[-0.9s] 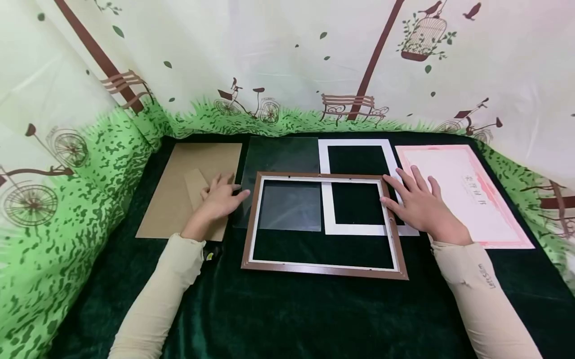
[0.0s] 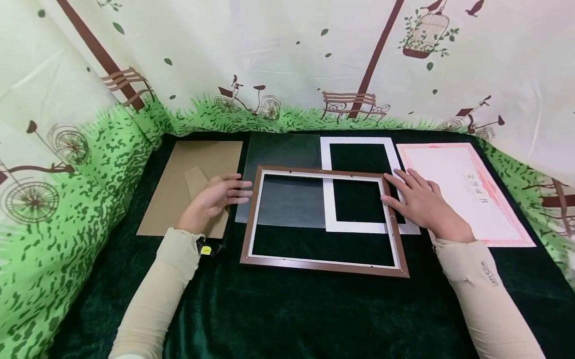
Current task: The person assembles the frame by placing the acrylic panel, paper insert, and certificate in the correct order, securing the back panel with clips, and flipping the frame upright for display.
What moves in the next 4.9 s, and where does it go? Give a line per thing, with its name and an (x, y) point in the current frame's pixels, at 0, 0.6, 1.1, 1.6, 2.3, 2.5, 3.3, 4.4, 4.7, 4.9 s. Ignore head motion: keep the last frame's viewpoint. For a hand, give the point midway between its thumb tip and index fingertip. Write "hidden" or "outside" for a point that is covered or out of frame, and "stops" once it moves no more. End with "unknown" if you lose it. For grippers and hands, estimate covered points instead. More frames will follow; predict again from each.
clear acrylic panel: (283, 178) (279, 179) (278, 179) (275, 178) (256, 179) (254, 179) (237, 179) (209, 177) (200, 171) (199, 169)
left hand: (244, 178) (244, 180) (244, 182) (240, 177) (221, 173) (217, 175) (202, 170) (173, 156) (161, 150) (158, 148)
right hand: (389, 186) (390, 187) (338, 180) (333, 173) stops

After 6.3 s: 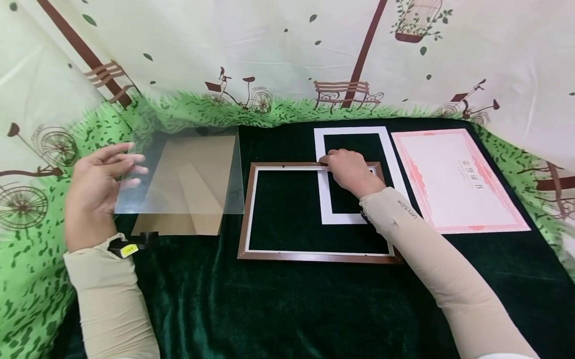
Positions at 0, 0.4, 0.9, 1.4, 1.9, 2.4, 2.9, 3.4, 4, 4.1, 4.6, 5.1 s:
clear acrylic panel: (184, 161) (215, 162) (239, 162) (264, 162) (281, 166) (289, 168) (295, 173) (296, 183) (304, 177) (304, 175) (310, 169) (312, 185)
left hand: (131, 148) (172, 151) (198, 154) (224, 159) (241, 168) (254, 182) (257, 181) (226, 162) (231, 164) (232, 164) (243, 168) (250, 186)
right hand: (328, 165) (328, 162) (343, 175) (332, 179) (335, 181) (347, 173) (357, 172) (360, 172) (376, 146) (380, 143) (383, 143) (381, 164)

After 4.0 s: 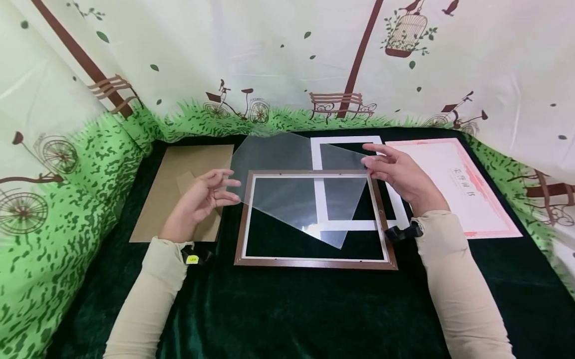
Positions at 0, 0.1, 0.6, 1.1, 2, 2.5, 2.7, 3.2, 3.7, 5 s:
clear acrylic panel: (300, 183) (301, 182) (306, 175) (308, 192) (312, 207) (313, 214) stops
left hand: (229, 171) (230, 170) (240, 175) (247, 192) (250, 202) (249, 206) (251, 207) (252, 207) (245, 198) (249, 205)
right hand: (370, 153) (374, 151) (377, 150) (376, 170) (379, 184) (378, 190) stops

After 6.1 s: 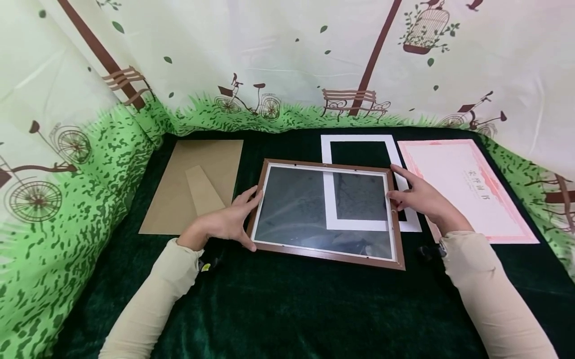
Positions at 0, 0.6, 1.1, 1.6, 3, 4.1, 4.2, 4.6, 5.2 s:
brown wooden picture frame: (327, 209) (323, 204) (325, 197) (325, 196) (307, 195) (303, 192) (303, 192) (303, 192) (308, 191)
clear acrylic panel: (327, 209) (323, 204) (325, 197) (325, 196) (307, 195) (303, 192) (303, 192) (303, 192) (308, 191)
left hand: (265, 218) (257, 207) (252, 198) (253, 201) (268, 205) (265, 198) stops
right hand: (395, 178) (397, 181) (397, 185) (397, 186) (375, 205) (408, 190) (410, 190) (411, 185) (414, 170)

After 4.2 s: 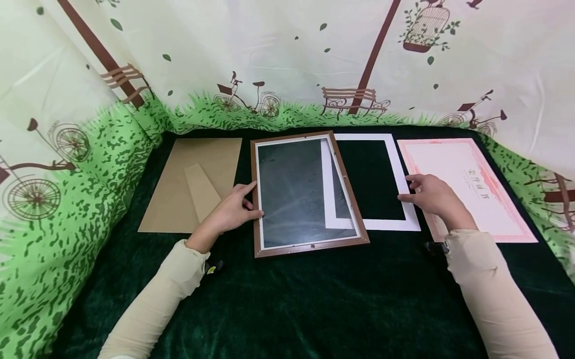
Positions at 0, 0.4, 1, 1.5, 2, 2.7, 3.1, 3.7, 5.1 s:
brown wooden picture frame: (302, 190) (302, 190) (307, 190) (305, 189) (313, 189) (323, 188) stops
clear acrylic panel: (302, 190) (302, 190) (307, 190) (305, 189) (313, 189) (323, 188) stops
white paper mat insert: (365, 179) (366, 179) (368, 177) (383, 174) (411, 150) (359, 181) (340, 185) (329, 184) (322, 188)
left hand: (264, 197) (264, 196) (267, 199) (263, 197) (271, 192) (282, 193) (283, 194) (283, 194) (288, 207)
right hand: (410, 189) (411, 184) (414, 169) (433, 163) (467, 151) (408, 172) (388, 178) (379, 182) (367, 201)

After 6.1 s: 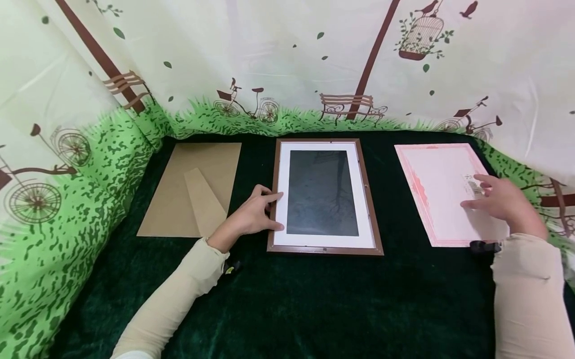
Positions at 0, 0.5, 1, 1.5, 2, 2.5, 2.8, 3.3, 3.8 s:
pink-bordered certificate: (457, 192) (456, 192) (452, 192) (449, 192) (446, 188) (444, 185) (439, 183) (425, 187) (416, 186)
right hand: (479, 190) (487, 193) (508, 189) (502, 187) (499, 178) (486, 172) (475, 167) (446, 170) (429, 187)

